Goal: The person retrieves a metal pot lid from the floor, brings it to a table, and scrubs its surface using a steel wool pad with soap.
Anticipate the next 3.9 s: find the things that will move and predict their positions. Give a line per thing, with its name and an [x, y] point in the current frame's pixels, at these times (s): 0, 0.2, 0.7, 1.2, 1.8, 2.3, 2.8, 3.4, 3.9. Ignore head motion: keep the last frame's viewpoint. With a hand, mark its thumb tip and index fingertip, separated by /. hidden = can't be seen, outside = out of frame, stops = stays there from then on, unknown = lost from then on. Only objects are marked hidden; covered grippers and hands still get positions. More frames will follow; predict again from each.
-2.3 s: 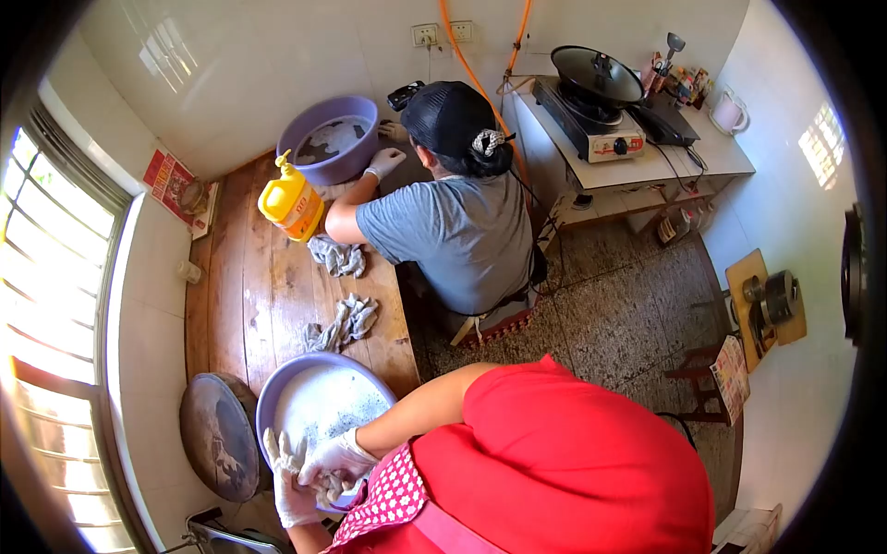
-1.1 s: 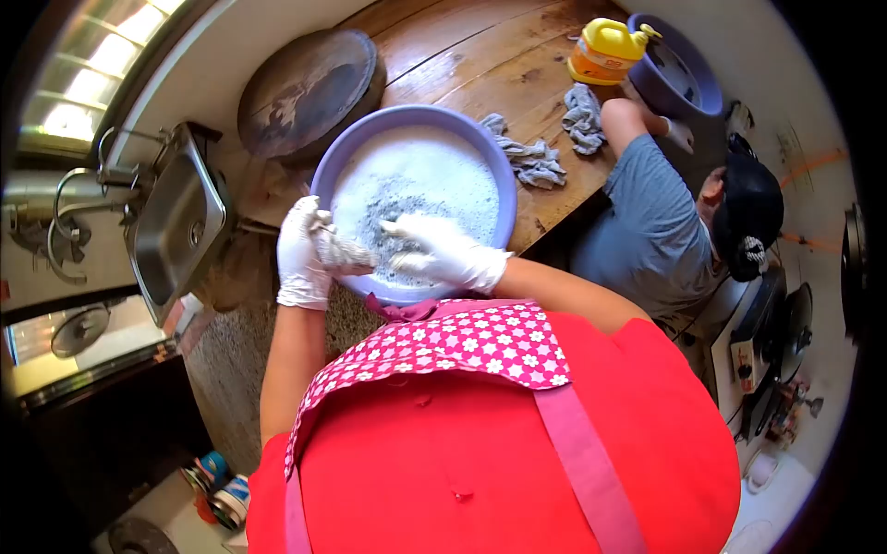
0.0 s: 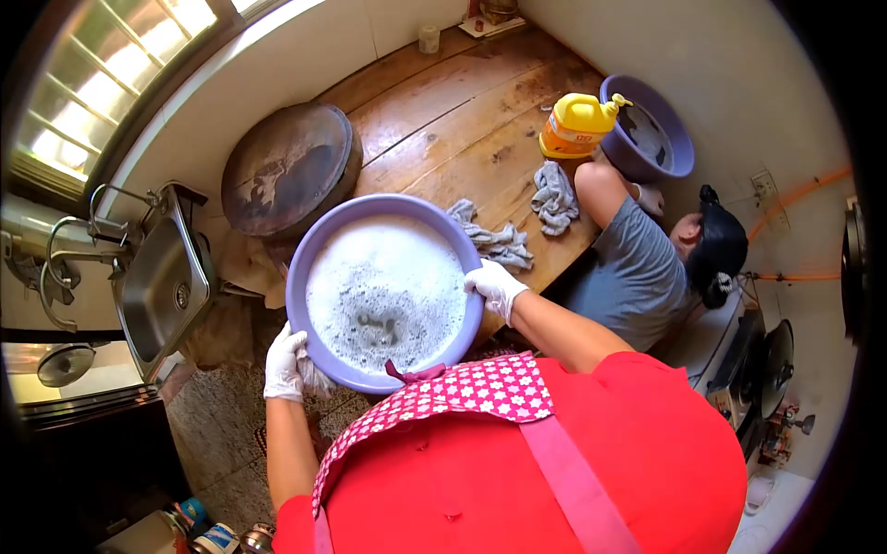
purple basin of soapy water: [385, 292] [391, 266] [444, 143] [455, 117] [448, 123] [448, 123] [448, 123] [448, 123] hidden
small gray rag: [316, 378] [316, 365] [353, 221] [369, 163] [428, 274] [420, 308] [382, 345] [365, 257] hidden
crumpled gray rag: [493, 238] [493, 238] [493, 238] [493, 238] [463, 235] [451, 277] [404, 332] [370, 252] hidden
left hand: [306, 335]/[303, 311] [302, 314]/[298, 292] [356, 178]/[359, 164] [378, 129]/[383, 122] [396, 252]/[402, 262] [405, 308]/[411, 302] [344, 421]/[343, 406] [490, 517]/[487, 517] [421, 536]/[419, 532]
right hand: [464, 287]/[454, 271] [471, 258]/[461, 242] [515, 147]/[510, 137] [516, 134]/[512, 127] [476, 269]/[459, 249] [442, 267]/[422, 264] [405, 333]/[376, 323] [340, 335]/[324, 311] [290, 397]/[288, 384]

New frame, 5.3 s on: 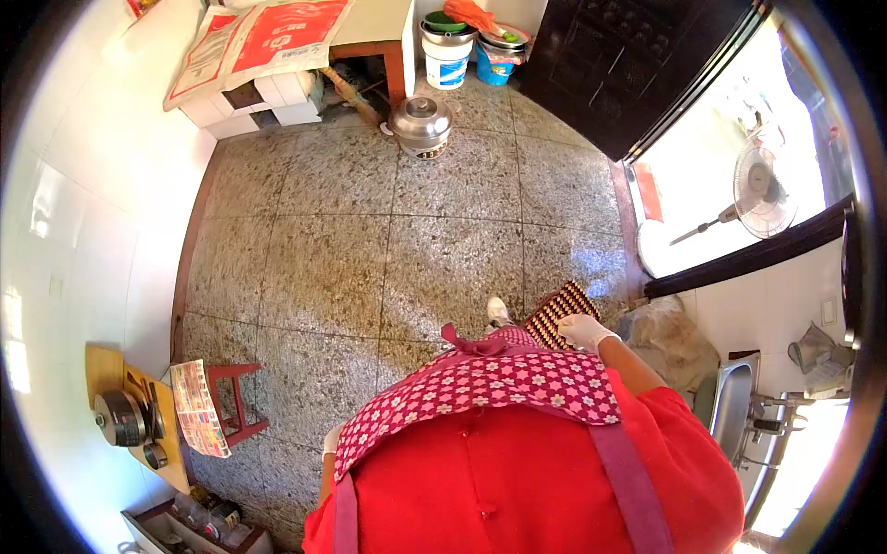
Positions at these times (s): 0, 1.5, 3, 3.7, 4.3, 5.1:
steel pot with two handles: [421, 134] [421, 134] [357, 100] [355, 6] outside outside
domed metal pot lid: [420, 118] [420, 118] [354, 97] [350, 9] outside outside
left hand: [353, 425]/[353, 423] [346, 116]/[342, 122] [299, 136]/[299, 139] [303, 28]/[308, 28] [327, 3]/[332, 2] [349, 117]/[350, 116]
right hand: [557, 334]/[564, 336] [471, 87]/[471, 90] [380, 59]/[382, 67] outside outside outside

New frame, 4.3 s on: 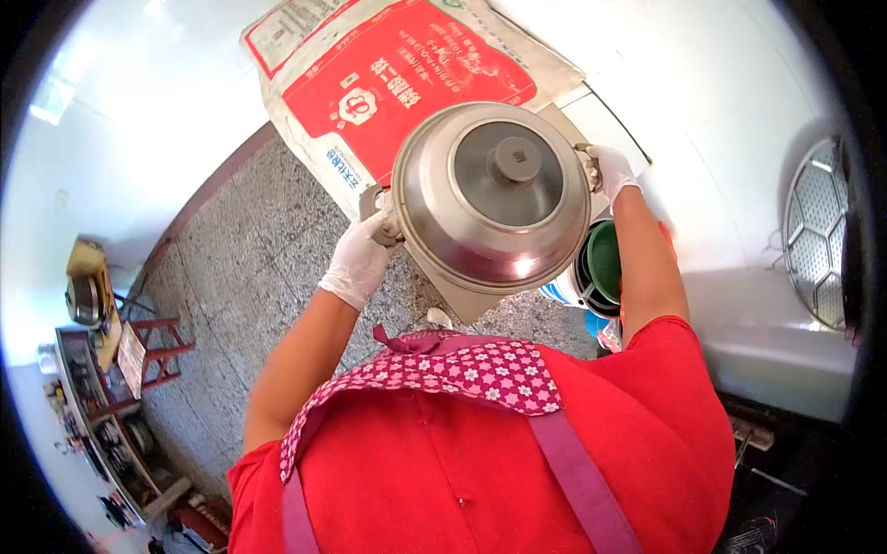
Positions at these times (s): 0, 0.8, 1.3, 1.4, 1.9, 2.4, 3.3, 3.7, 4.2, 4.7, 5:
domed metal pot lid: [496, 188] [485, 151] [648, 81] [580, 80] [234, 271] [157, 374] outside outside outside outside outside
left hand: [378, 208]/[389, 211] [286, 410]/[289, 408] [286, 447]/[287, 447] [290, 447]/[291, 447] [349, 542]/[351, 543] [365, 506]/[369, 508] outside outside outside outside outside
right hand: [588, 147]/[581, 151] [523, 104]/[537, 92] [636, 124]/[621, 120] [589, 124]/[576, 122] [235, 254]/[238, 261] [140, 357]/[131, 347] outside outside outside outside outside

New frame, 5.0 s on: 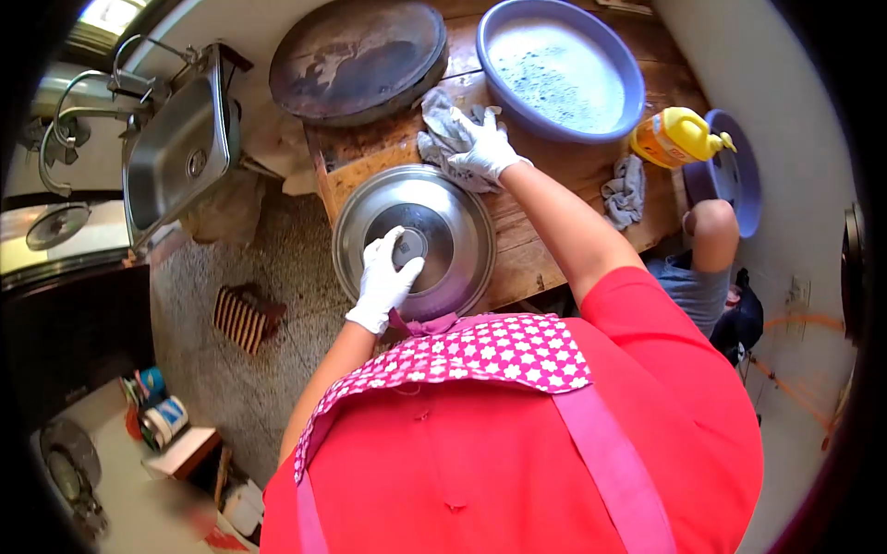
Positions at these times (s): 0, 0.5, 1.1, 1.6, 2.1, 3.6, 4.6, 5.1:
small gray rag: [446, 122] [398, 34] [399, 44] stops
crumpled gray rag: [455, 145] [397, 54] stops
domed metal pot lid: [413, 244] [434, 219] [434, 215] stops
steel wool pad: hidden hidden hidden [532, 48] [583, 65] [400, 155] [408, 148] [450, 163]
left hand: [417, 265]/[397, 229] [441, 233]/[434, 206] unknown
right hand: [453, 161]/[456, 112] [451, 19]/[436, 18] [527, 81]/[527, 76] [541, 34]/[534, 33] [580, 70]/[570, 51] [394, 171]/[381, 161] [394, 147]/[386, 142] [442, 181]/[433, 152]

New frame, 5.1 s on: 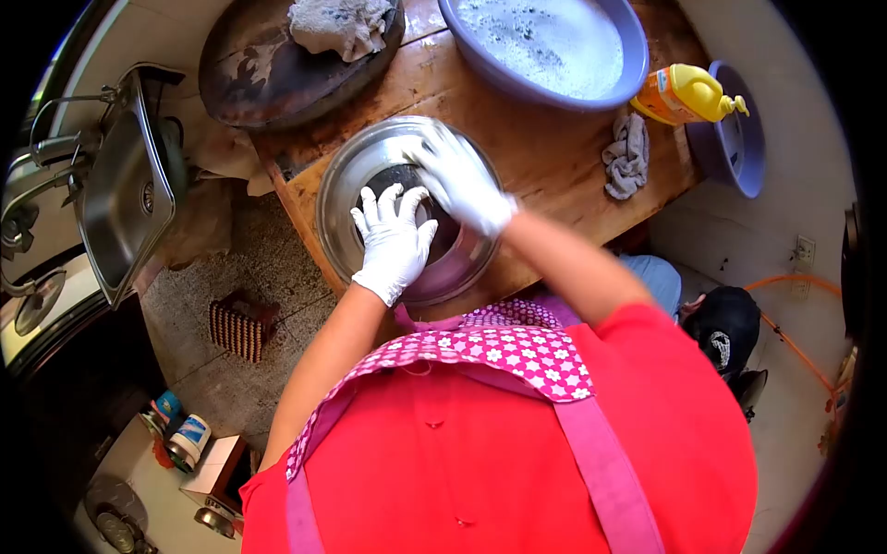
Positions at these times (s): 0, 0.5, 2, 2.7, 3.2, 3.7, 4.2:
domed metal pot lid: [409, 211] [410, 209] [446, 213] [582, 195] stops
steel wool pad: [427, 155] [430, 160] [693, 169] [732, 139] [725, 126] [714, 125] [712, 125]
left hand: [429, 226]/[418, 190] [426, 221]/[406, 177] [440, 196]/[414, 138] [745, 116]/[738, 109] [733, 111]/[728, 104] stops
right hand: [421, 178]/[404, 145] [421, 175]/[410, 144] [715, 170]/[706, 138] [742, 149]/[746, 134] [737, 137]/[741, 119] [727, 134]/[725, 116] [727, 137]/[722, 122]

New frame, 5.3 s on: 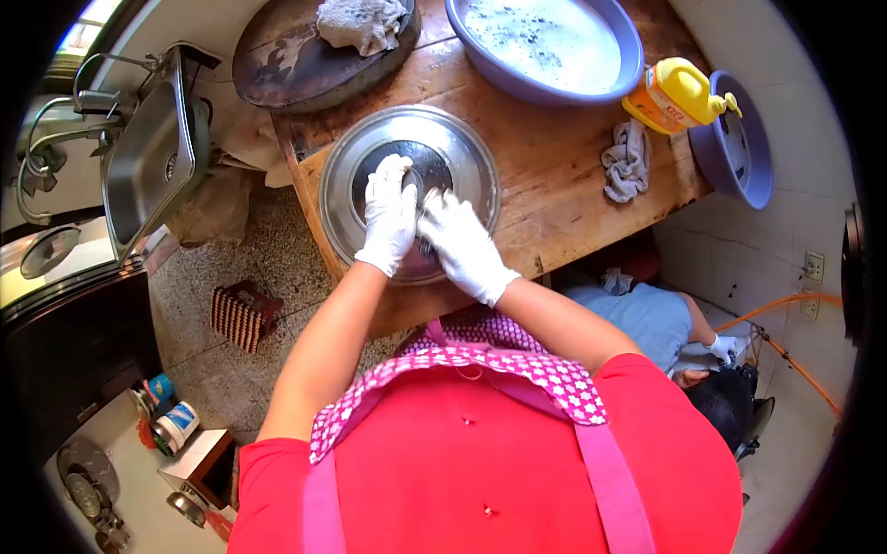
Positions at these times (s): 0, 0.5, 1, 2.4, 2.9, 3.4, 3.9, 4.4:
steel wool pad: [434, 222] [427, 120] [376, 117] [316, 187] [442, 179] [468, 178] [394, 114] [368, 119]
left hand: [408, 188]/[408, 162] [415, 192]/[414, 171] [419, 194]/[412, 173] [425, 197]/[415, 172] [419, 185]/[405, 168] [423, 187]/[404, 162] [422, 186]/[405, 159] [417, 179]/[400, 148]
right hand: [444, 239]/[419, 220] [421, 115]/[411, 105] [363, 123]/[366, 116] [330, 201]/[302, 208] [443, 172]/[414, 153] [471, 174]/[445, 153] [385, 107]/[379, 106] [366, 128]/[351, 114]

